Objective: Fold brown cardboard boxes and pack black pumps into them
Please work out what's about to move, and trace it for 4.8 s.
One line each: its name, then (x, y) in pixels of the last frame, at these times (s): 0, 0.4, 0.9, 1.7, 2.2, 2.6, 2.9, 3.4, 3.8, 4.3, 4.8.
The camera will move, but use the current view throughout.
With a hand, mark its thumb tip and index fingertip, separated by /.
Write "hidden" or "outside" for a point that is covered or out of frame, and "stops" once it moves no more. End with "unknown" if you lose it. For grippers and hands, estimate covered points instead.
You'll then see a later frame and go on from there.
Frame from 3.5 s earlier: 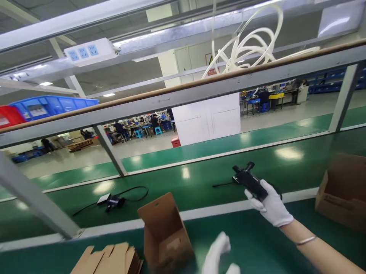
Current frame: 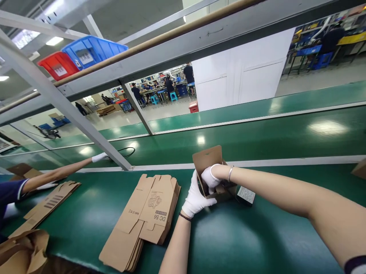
black pump with cable: (217, 187) (219, 187) (224, 184) (221, 188) (217, 190) (217, 191) (214, 185) (210, 178) hidden hidden hidden
brown cardboard box: (215, 180) (218, 181) (219, 181) (222, 186) (223, 187) (223, 187) (223, 186) (209, 176) (195, 147) (150, 137) (150, 137)
brown cardboard box: (143, 215) (143, 215) (143, 215) (143, 215) (143, 215) (143, 215) (143, 215) (149, 210) (144, 205) (215, 190) (220, 196)
left hand: (216, 198)/(199, 168) (214, 200)/(210, 176) (216, 197)/(214, 193) (218, 205)/(218, 185) (208, 189)/(206, 190) (210, 187)/(206, 189) (217, 205)/(214, 199) (154, 181)/(140, 177) (143, 176)/(132, 177) (187, 159)/(200, 164) (186, 179)/(184, 171)
right hand: (208, 194)/(209, 190) (247, 192)/(240, 188) (263, 161)/(267, 162) (213, 178)/(218, 178) unknown

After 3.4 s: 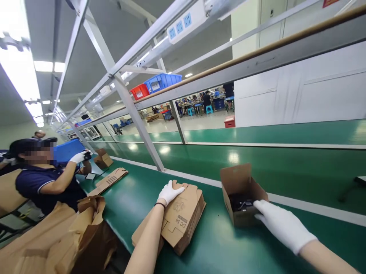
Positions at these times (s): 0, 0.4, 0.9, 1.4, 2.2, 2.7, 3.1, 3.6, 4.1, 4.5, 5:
black pump with cable: (242, 204) hidden hidden hidden (203, 157) (203, 157) hidden hidden hidden hidden hidden
brown cardboard box: (244, 201) (230, 164) (196, 150) stops
brown cardboard box: (174, 213) (171, 207) (254, 222) (267, 231) (263, 213) (269, 213) (216, 185) (221, 188) (206, 184) (247, 186) (236, 204)
left hand: (182, 187)/(171, 180) (175, 180)/(166, 177) (222, 175)/(234, 183) (219, 194)/(216, 186) (233, 202)/(242, 201) (258, 231)/(237, 189) (186, 183)/(188, 175) (188, 182)/(191, 176) (183, 184)/(186, 175) unknown
right hand: (258, 212)/(252, 211) (232, 174)/(230, 163) (264, 179)/(255, 172) (275, 208)/(245, 179) (279, 214)/(266, 209) (293, 207)/(272, 184) (261, 184)/(253, 177) (267, 194)/(256, 179) (303, 171)/(305, 168) (278, 187)/(271, 183) (298, 190)/(294, 187)

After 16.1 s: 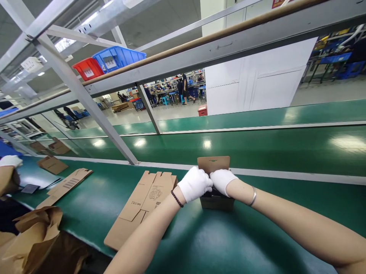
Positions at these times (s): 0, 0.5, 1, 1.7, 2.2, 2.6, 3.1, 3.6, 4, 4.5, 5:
brown cardboard box: (216, 190) (217, 186) (212, 188) (215, 150) (152, 133) stops
black pump with cable: (213, 192) (208, 193) (203, 193) hidden hidden hidden (192, 142) (192, 142) (192, 142) (192, 142) hidden
brown cardboard box: (140, 205) (140, 205) (149, 205) (151, 198) (225, 190) (234, 198) (236, 197) (216, 191) (215, 186) (221, 190) (224, 183)
left hand: (209, 187)/(205, 188) (220, 188)/(216, 183) (157, 176)/(145, 172) (154, 161)/(145, 158) (195, 166)/(210, 171) (208, 182)/(214, 171) (198, 186)/(204, 188) unknown
right hand: (212, 186)/(215, 182) (217, 194)/(215, 191) (223, 196)/(211, 187) (203, 159)/(205, 149) (229, 159)/(223, 158) (236, 166)/(228, 166) (247, 164)/(241, 175) (222, 186)/(207, 167) (224, 190)/(221, 184) (229, 179)/(221, 179) (242, 171)/(229, 158)

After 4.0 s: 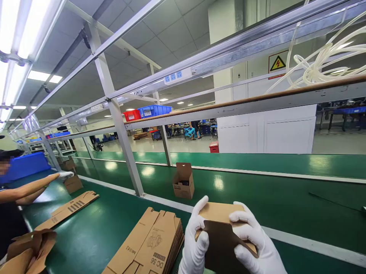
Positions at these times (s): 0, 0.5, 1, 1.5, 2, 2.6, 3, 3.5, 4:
brown cardboard box: (223, 237) (229, 245) (233, 237) (203, 204) (200, 204) (197, 200) (188, 197) (196, 199) (196, 201)
left hand: (206, 235)/(215, 226) (204, 229)/(212, 225) (227, 258)/(219, 221) (176, 199)/(178, 192) (176, 196)/(179, 189) (173, 196)/(176, 189) (165, 196)/(166, 188) (171, 197)/(173, 189) (171, 197)/(175, 190)
right hand: (236, 249)/(232, 240) (241, 233)/(232, 232) (254, 225)/(240, 207) (242, 209)/(239, 201) (245, 210)/(243, 221) (243, 212)/(247, 216) (245, 202)/(245, 195) (244, 203)/(230, 197) (242, 207)/(230, 204)

